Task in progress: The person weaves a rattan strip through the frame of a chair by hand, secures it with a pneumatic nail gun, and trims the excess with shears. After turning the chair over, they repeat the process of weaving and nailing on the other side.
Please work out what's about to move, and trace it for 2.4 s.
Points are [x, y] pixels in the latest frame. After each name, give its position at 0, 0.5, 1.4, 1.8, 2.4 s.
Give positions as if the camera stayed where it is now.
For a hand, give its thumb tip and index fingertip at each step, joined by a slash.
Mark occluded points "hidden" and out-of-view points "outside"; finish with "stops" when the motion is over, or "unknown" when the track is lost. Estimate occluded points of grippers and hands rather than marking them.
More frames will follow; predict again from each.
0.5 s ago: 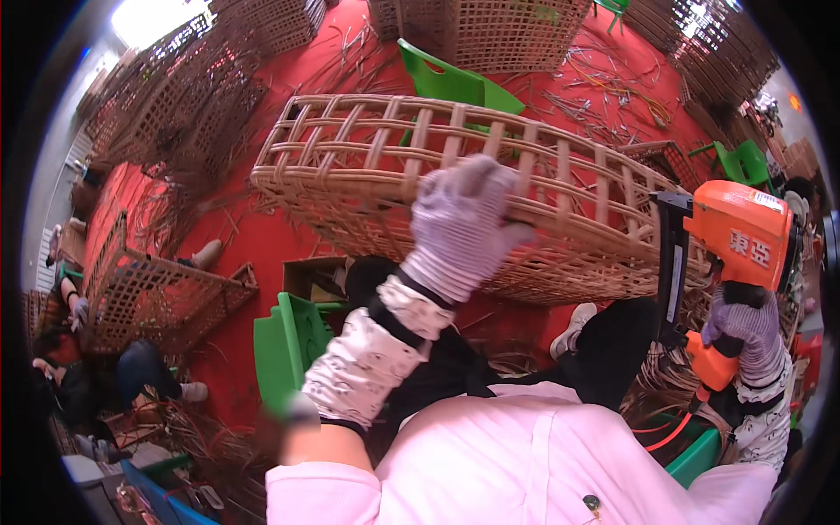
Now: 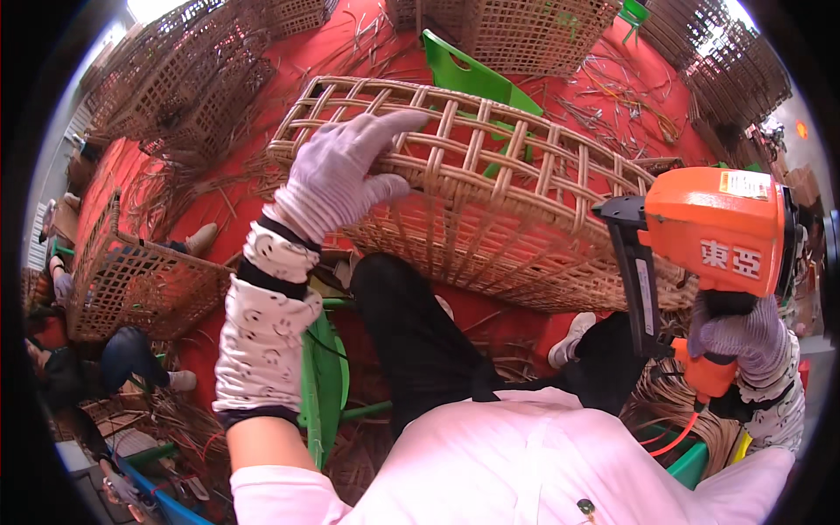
orange pneumatic nail gun: [702, 249] [636, 218] [538, 194] [501, 177] [755, 404]
woven rattan chair frame: [483, 190] [426, 198] [386, 200] [376, 202] [494, 228]
left hand: [397, 194]/[413, 132] [387, 238]/[443, 210] [394, 239]/[412, 210] [393, 243]/[412, 209] [396, 226]/[393, 187]
right hand: [694, 335]/[692, 299] [655, 297]/[645, 261] [565, 283]/[541, 258] [564, 266]/[535, 248] [730, 433]/[745, 423]

